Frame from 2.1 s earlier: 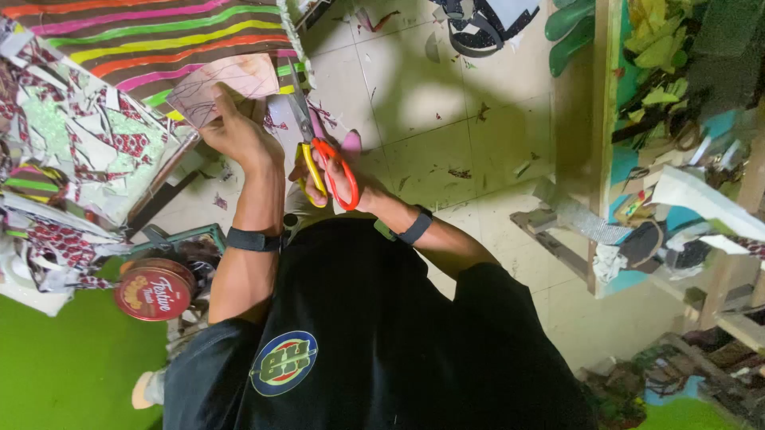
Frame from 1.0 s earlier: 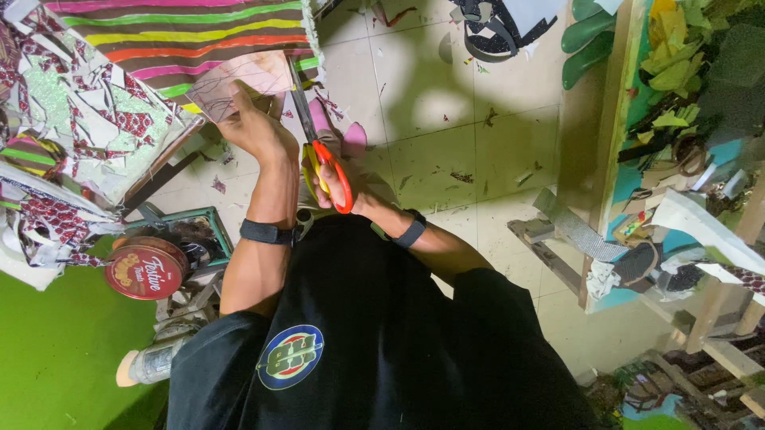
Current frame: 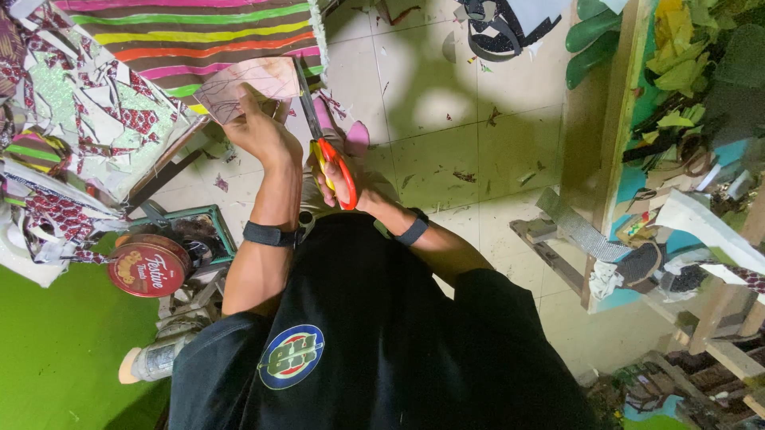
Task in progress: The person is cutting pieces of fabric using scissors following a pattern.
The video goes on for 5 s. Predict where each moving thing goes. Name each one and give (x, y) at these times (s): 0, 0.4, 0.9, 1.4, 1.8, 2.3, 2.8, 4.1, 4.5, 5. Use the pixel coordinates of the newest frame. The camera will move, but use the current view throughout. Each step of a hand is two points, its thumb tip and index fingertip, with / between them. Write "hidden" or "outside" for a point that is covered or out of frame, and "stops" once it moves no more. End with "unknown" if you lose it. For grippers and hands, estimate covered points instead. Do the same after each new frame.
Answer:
scissors with orange and yellow handles: (319, 139) (319, 138) (318, 141) (321, 139) (322, 139) (323, 139) (323, 140) (358, 121) (335, 99) (328, 93)
large colourful striped fabric: (203, 31) (203, 32) (203, 34) (208, 33) (210, 34) (210, 33) (210, 32) outside (217, 15) (227, 28)
left hand: (242, 89)/(234, 83) (243, 90)/(240, 85) (242, 93)/(233, 86) (244, 93)/(241, 88) (244, 92)/(244, 89) (244, 94)/(237, 86) (244, 93)/(240, 87) (226, 75)/(226, 73) (232, 91)/(228, 86) (236, 97)/(232, 95)
right hand: (332, 165)/(312, 165) (328, 171)/(319, 170) (320, 169)/(318, 168) (332, 167)/(318, 169) (324, 165)/(324, 177) (322, 165)/(325, 174) (323, 166)/(323, 168) (406, 112)/(384, 157) (369, 103)/(348, 128) (358, 92)/(351, 123)

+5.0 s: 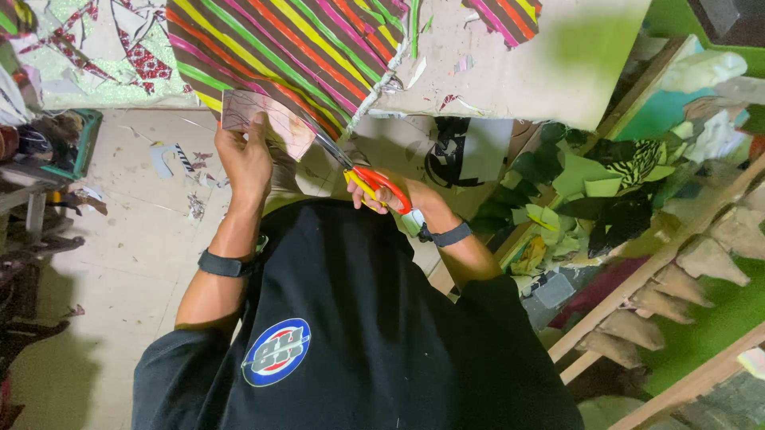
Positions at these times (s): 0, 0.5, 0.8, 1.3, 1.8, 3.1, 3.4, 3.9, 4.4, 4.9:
scissors with orange and yellow handles: (351, 167) (352, 166) (353, 166) (353, 164) (349, 163) (348, 160) (346, 160) (345, 157) stops
right hand: (383, 194)/(352, 192) (385, 189)/(356, 192) (389, 188)/(358, 191) (384, 189)/(360, 186) (388, 181)/(357, 187) (360, 191)/(356, 182) (370, 184)/(354, 183) (367, 188)/(353, 179) (366, 180)/(353, 177) (366, 179)/(352, 176)

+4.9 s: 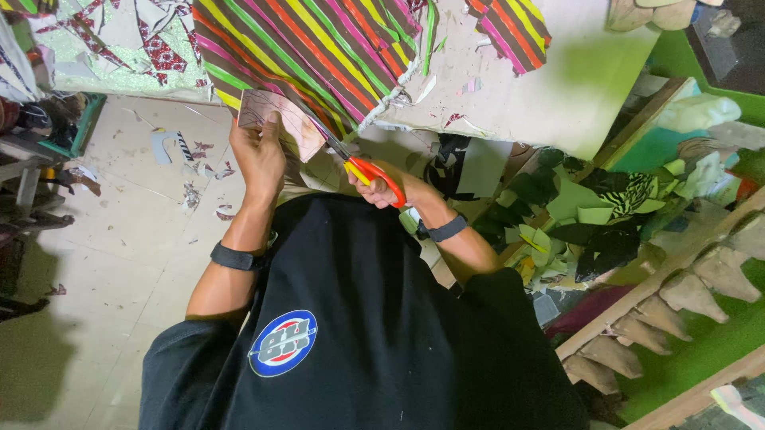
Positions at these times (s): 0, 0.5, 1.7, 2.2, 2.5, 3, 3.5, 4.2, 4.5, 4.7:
scissors with orange and yellow handles: (349, 160) (347, 156) (351, 153) (351, 155) (350, 150) (350, 148) (353, 146) (353, 141) stops
left hand: (274, 113)/(267, 100) (276, 116)/(270, 102) (280, 120)/(276, 112) (272, 122)/(267, 110) (271, 124)/(269, 115) (271, 126)/(267, 113) (272, 126)/(268, 117) (275, 127)/(272, 120) stops
right hand: (371, 190)/(354, 183) (369, 187)/(352, 181) (354, 180)/(356, 177) (380, 175)/(356, 179) (377, 168)/(357, 173) (376, 168)/(361, 173) (382, 166)/(367, 172) (369, 167)/(367, 165) stops

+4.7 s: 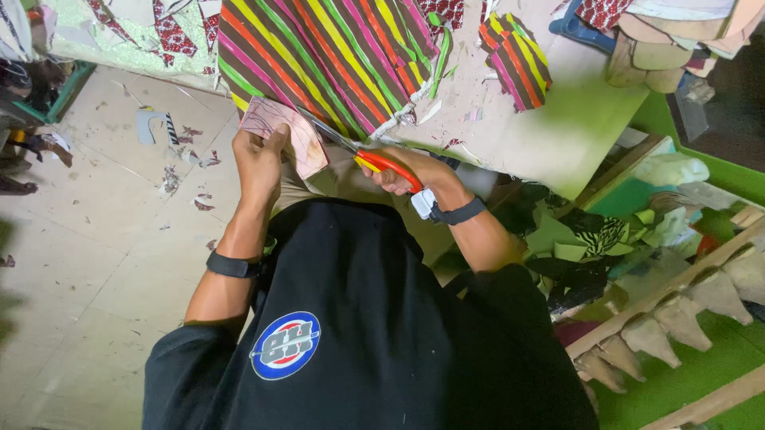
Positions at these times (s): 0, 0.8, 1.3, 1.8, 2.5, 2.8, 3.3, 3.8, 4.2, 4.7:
scissors with orange and yellow handles: (359, 152) (352, 144) (347, 141) (349, 140) (345, 138) (348, 137) (344, 132) (338, 129) stops
large colourful striped fabric: (326, 59) (323, 57) (320, 52) (321, 52) (318, 52) (315, 52) stops
right hand: (370, 177)/(372, 178) (381, 161)/(362, 170) (378, 159)/(359, 167) (373, 168)/(363, 165) (357, 151)/(362, 160) (359, 152)/(363, 160) (372, 144)/(360, 156) (370, 132)/(358, 154) (365, 135)/(359, 152) (361, 137)/(356, 150)

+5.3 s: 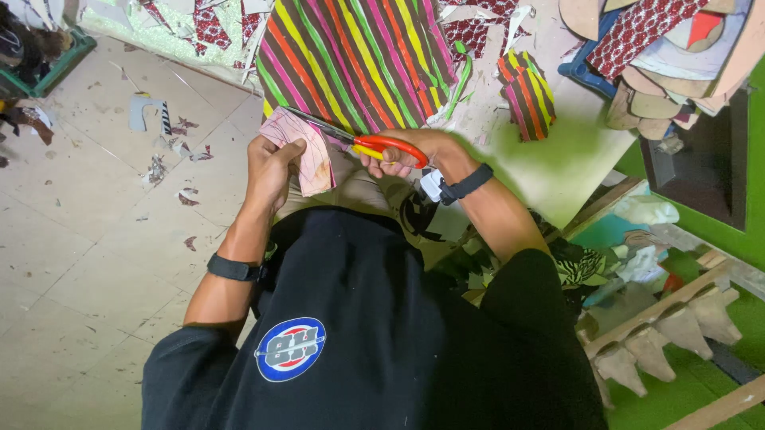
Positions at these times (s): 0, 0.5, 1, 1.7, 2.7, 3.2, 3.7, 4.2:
scissors with orange and yellow handles: (355, 141) (355, 139) (354, 139) (347, 137) (342, 137) stops
right hand: (376, 158)/(368, 164) (369, 159)/(369, 161) (384, 151)/(366, 162) (372, 151)/(363, 160) (367, 147)/(358, 159) (370, 136)/(351, 157) (366, 141)/(354, 156) (366, 142)/(357, 155)

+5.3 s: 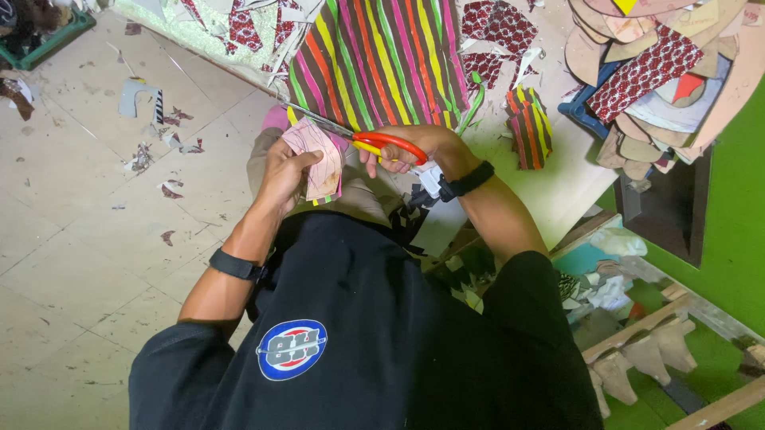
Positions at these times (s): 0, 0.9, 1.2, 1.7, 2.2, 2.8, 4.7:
scissors with orange and yellow handles: (354, 137) (357, 136) (357, 135) (358, 135) (359, 137) (355, 136) (448, 272)
left hand: (318, 154)/(319, 134) (317, 156)/(308, 122) (320, 157)/(311, 123) (320, 157)/(312, 122) (318, 158)/(311, 120) (321, 160)/(315, 125) unknown
right hand: (382, 152)/(366, 163) (385, 160)/(367, 157) (385, 154)/(367, 156) (387, 159)/(367, 158) (392, 155)/(369, 159) (371, 153)/(368, 158) (435, 279)/(433, 273)

